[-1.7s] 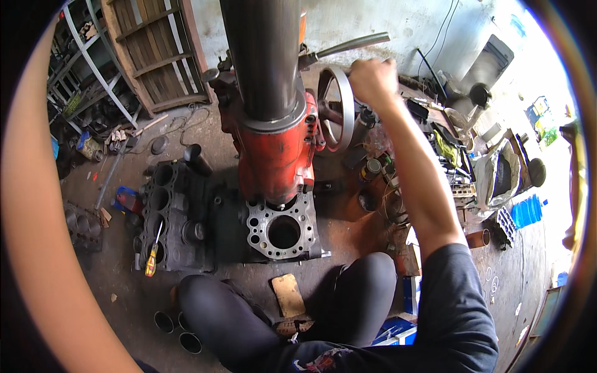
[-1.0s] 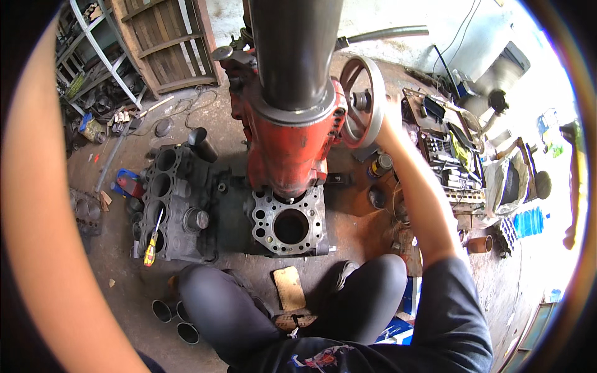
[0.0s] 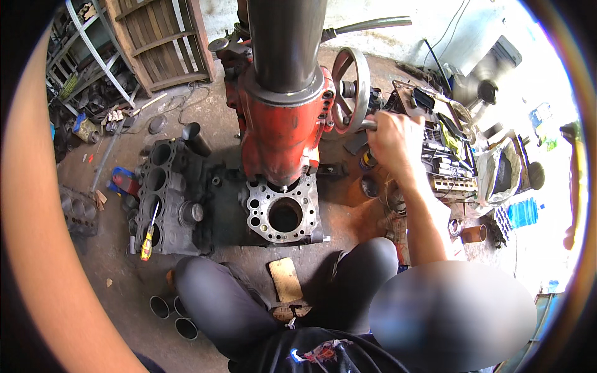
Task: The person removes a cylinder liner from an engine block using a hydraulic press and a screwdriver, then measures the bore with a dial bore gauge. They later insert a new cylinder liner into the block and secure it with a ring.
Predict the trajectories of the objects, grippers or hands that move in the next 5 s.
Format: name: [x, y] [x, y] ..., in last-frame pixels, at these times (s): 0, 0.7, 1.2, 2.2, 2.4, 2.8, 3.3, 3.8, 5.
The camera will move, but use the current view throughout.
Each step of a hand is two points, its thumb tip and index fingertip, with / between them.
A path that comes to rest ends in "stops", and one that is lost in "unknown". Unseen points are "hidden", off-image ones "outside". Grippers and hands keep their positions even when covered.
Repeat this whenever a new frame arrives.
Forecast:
metal spoked handwheel with crank handle: [349, 90] [349, 89] [345, 87] [341, 91] [336, 90] [335, 108] [333, 104] [350, 92] [356, 90]
right hand: [375, 131]/[377, 127] [386, 77]/[370, 90] [381, 101]/[374, 97] [336, 97]/[321, 94] [336, 96]/[322, 95] [331, 93]/[323, 94] [354, 89]/[336, 100] [358, 74]/[342, 85] [364, 81]/[359, 90]

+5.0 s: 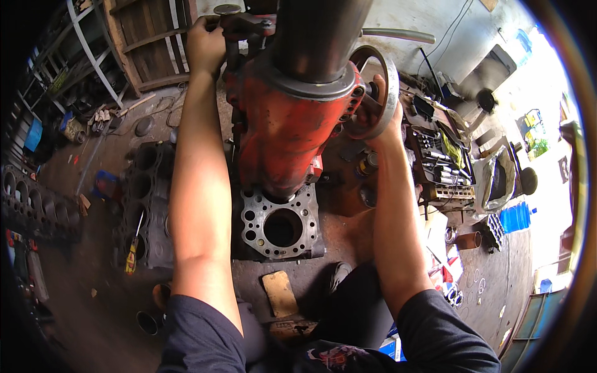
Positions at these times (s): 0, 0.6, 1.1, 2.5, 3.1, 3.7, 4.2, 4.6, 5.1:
metal spoked handwheel with crank handle: [370, 92] [375, 94] [376, 95] [382, 99] [379, 96] [364, 90] stops
left hand: [227, 21]/[223, 20] [225, 14]/[221, 18] [228, 12]/[222, 17] [231, 17]/[228, 21] [230, 14]/[225, 17] [120, 288]/[122, 259] [228, 326]/[200, 301] [221, 277]/[199, 260] [214, 271]/[186, 264]
right hand: [373, 84]/[368, 94] [379, 75]/[370, 89] [384, 74]/[373, 86] [365, 95]/[380, 75] [375, 87]/[376, 87] [419, 266]/[399, 261] [449, 199]/[447, 193] [414, 82]/[416, 76] [392, 97]/[391, 95]

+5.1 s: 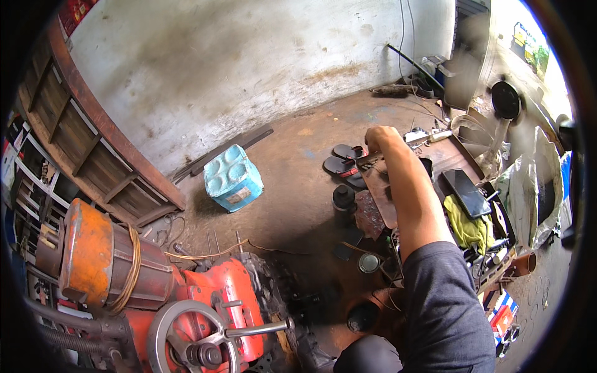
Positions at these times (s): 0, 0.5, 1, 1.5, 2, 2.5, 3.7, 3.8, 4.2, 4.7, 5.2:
large C-frame outside micrometer: hidden hidden hidden [368, 100] [515, 300] outside outside outside outside outside outside
thin two-legged steel caliper: hidden hidden hidden [338, 105] [483, 270] outside hidden hidden hidden hidden hidden
left hand: outside outside outside outside outside outside [146, 343]/[145, 340] [152, 344]/[151, 340] [171, 344]/[167, 341] outside outside
right hand: [373, 152]/[373, 148] [373, 151]/[370, 149] [364, 140]/[364, 138] [372, 98]/[376, 98] [517, 307]/[517, 296] outside outside outside outside outside outside

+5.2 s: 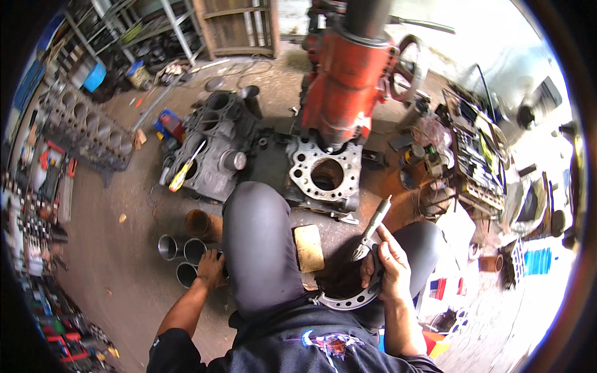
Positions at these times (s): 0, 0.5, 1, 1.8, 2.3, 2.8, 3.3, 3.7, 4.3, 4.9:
large C-frame outside micrometer: [373, 275] [388, 270] [389, 269] [357, 255] [350, 273] [354, 285] [356, 283] [356, 290] [354, 292] [362, 294]
shiny steel cylinder liner: [218, 268] [206, 189] [296, 152] [323, 162] [316, 160] stops
left hand: [219, 278]/[221, 255] [201, 210]/[185, 163] [284, 165]/[291, 111] [330, 175]/[322, 122] [346, 214]/[355, 197] [327, 226]/[335, 206] [307, 222]/[321, 201] [302, 220]/[343, 221] [336, 255]/[345, 239] [324, 236]/[346, 230]
right hand: [384, 243]/[374, 223] [406, 240]/[410, 212] [409, 241]/[405, 222] [367, 217]/[358, 225] [342, 239]/[334, 249] [337, 257]/[333, 259] [341, 252]/[335, 258] [334, 260]/[326, 265] [334, 262]/[325, 268] [340, 261]/[332, 267]

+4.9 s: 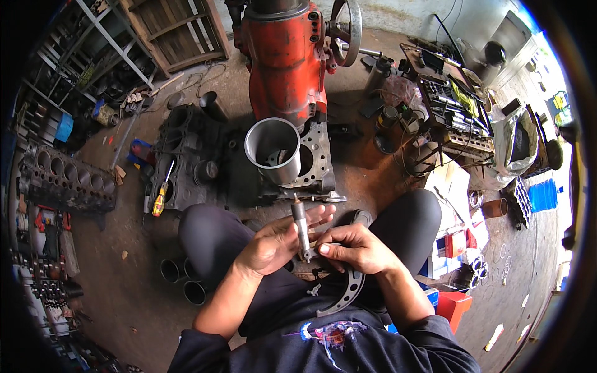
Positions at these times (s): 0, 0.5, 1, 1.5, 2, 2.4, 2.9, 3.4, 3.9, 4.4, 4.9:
large C-frame outside micrometer: [352, 278] [343, 277] [342, 280] [347, 271] [346, 271] [355, 243] [311, 186] [298, 175] [299, 182] stops
left hand: [295, 227]/[318, 215] [293, 211]/[326, 198] [300, 217]/[309, 195] [280, 207]/[305, 194] [310, 237]/[311, 234] [187, 207]/[196, 202] [270, 184]/[248, 126] [294, 156]/[285, 117] stops
right hand: [321, 248]/[316, 256] [312, 252]/[311, 258] [308, 256]/[307, 261] [321, 240]/[319, 248] [319, 241]/[319, 249] [353, 195]/[349, 210] [316, 152]/[311, 160] [305, 151]/[314, 141] [307, 151]/[317, 139] stops

